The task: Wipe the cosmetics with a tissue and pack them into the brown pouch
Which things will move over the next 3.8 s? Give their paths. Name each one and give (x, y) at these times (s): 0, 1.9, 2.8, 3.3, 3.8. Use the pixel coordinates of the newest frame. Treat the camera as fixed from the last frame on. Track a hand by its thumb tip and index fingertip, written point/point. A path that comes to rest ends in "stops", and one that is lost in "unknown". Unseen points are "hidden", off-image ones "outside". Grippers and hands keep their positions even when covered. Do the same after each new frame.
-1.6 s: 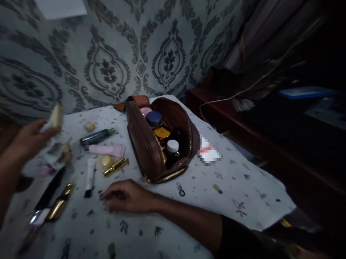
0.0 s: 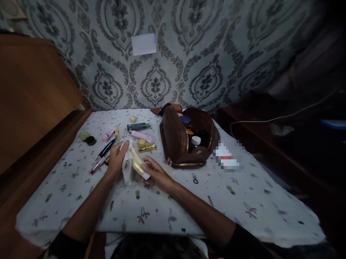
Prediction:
cream-gold tube with white cap: (139, 165) (139, 163) (209, 158) (259, 163) hidden
white tissue: (127, 167) (128, 151) (173, 168) (196, 165) (194, 165)
left hand: (129, 142)/(128, 151) (129, 144)/(130, 142) (169, 165)/(181, 161) (188, 163)/(202, 155) (185, 166)/(202, 154)
right hand: (142, 165)/(141, 163) (141, 170)/(137, 158) (221, 162)/(209, 143) (267, 159)/(255, 147) unknown

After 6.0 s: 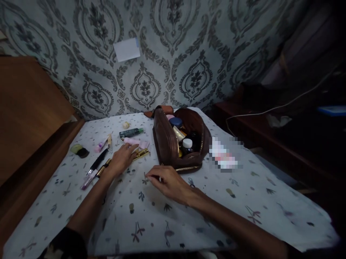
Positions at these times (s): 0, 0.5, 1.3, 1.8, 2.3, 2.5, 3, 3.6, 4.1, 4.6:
white tissue: (139, 171) (127, 168) (131, 186) (138, 186) (133, 174) (133, 177) (132, 188) (140, 189) (152, 174) (167, 157)
small jar with round gold lid: (134, 149) (133, 149) (135, 170) (140, 165) (136, 166) (137, 169) (137, 172) (143, 169) (196, 141) (185, 144)
left hand: (136, 153)/(138, 145) (136, 153)/(135, 144) (129, 154)/(143, 156) (141, 162)/(143, 156) (140, 166)/(137, 152) (138, 164)/(140, 156) (133, 162)/(141, 157) (133, 162)/(140, 160) (169, 162)/(181, 151) (168, 159)/(177, 151)
right hand: (148, 177)/(145, 182) (145, 162)/(139, 163) (136, 177)/(136, 164) (140, 173)/(141, 162) (138, 173)/(139, 164) (137, 172)/(139, 167) (134, 180)/(137, 170) (143, 176)/(140, 164) (196, 146)/(198, 134) (188, 148)/(186, 146)

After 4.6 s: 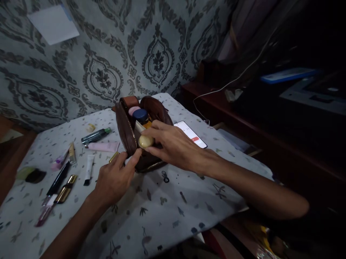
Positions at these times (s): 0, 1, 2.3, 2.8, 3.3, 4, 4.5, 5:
left hand: (131, 162)/(139, 150) (130, 162)/(140, 151) (130, 163)/(139, 151) (130, 163)/(139, 151) (131, 162)/(139, 151) (134, 163)/(140, 163) (134, 165)/(140, 163) (132, 169)/(141, 156)
right hand: (149, 145)/(146, 143) (142, 142)/(139, 144) unknown

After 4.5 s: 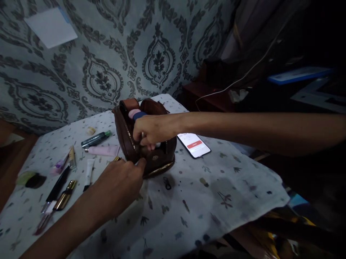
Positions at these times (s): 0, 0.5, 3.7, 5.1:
left hand: (134, 173)/(140, 170) (131, 176)/(141, 161) (145, 180)/(150, 158) unknown
right hand: (145, 144)/(143, 151) (188, 120)/(186, 123) unknown

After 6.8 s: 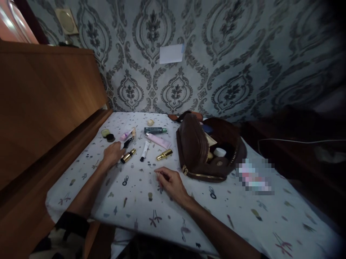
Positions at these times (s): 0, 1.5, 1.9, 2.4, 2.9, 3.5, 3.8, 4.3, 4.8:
white tissue: (122, 146) (153, 151) (145, 157) (151, 183) (151, 185) (154, 179) (155, 183) (149, 181) (141, 172)
black tube with silver tip: (127, 143) (158, 168) (153, 172) (154, 166) (154, 168) (155, 156) (166, 161) (166, 168) (156, 172)
left hand: (123, 148)/(121, 148) (157, 159)/(155, 145) (149, 151)/(148, 156) (156, 156)/(154, 153) (157, 154)/(157, 163) (162, 160)/(158, 156) (165, 166)/(159, 165) (157, 155)/(154, 161) (142, 146)/(143, 153)
right hand: (157, 174)/(154, 174) (159, 173)/(151, 168) (152, 185)/(149, 173) (160, 178)/(153, 179) (157, 182)/(157, 177) (159, 171)/(160, 174) (168, 167)/(169, 157) (168, 173)/(166, 162) (157, 179)/(154, 167)

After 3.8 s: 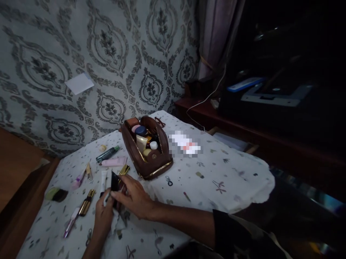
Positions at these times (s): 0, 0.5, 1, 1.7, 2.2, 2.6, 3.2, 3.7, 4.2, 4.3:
white tissue: (114, 216) (107, 220) (96, 216) (119, 224) (119, 209) (119, 194) (134, 201) (140, 168) (142, 172) (142, 171)
black tube with silver tip: (114, 186) (115, 194) (105, 205) (104, 195) (120, 184) (126, 190) (119, 176) (160, 117) (136, 120) (134, 124)
left hand: (115, 191)/(116, 191) (103, 186)/(109, 191) (84, 187)/(92, 192) (115, 196)/(118, 194) (109, 188)/(114, 181) (110, 166)/(114, 171) (127, 167)/(127, 176) (144, 166)/(140, 154) (143, 173)/(142, 157) (143, 171)/(143, 155)
right hand: (112, 193)/(113, 181) (108, 202)/(104, 192) (108, 214)/(103, 202) (111, 208)/(112, 202) (127, 198)/(129, 193) (128, 204)/(132, 199) (133, 193)/(139, 195) (170, 123)/(172, 130) (140, 116)/(147, 119) (137, 120)/(143, 122)

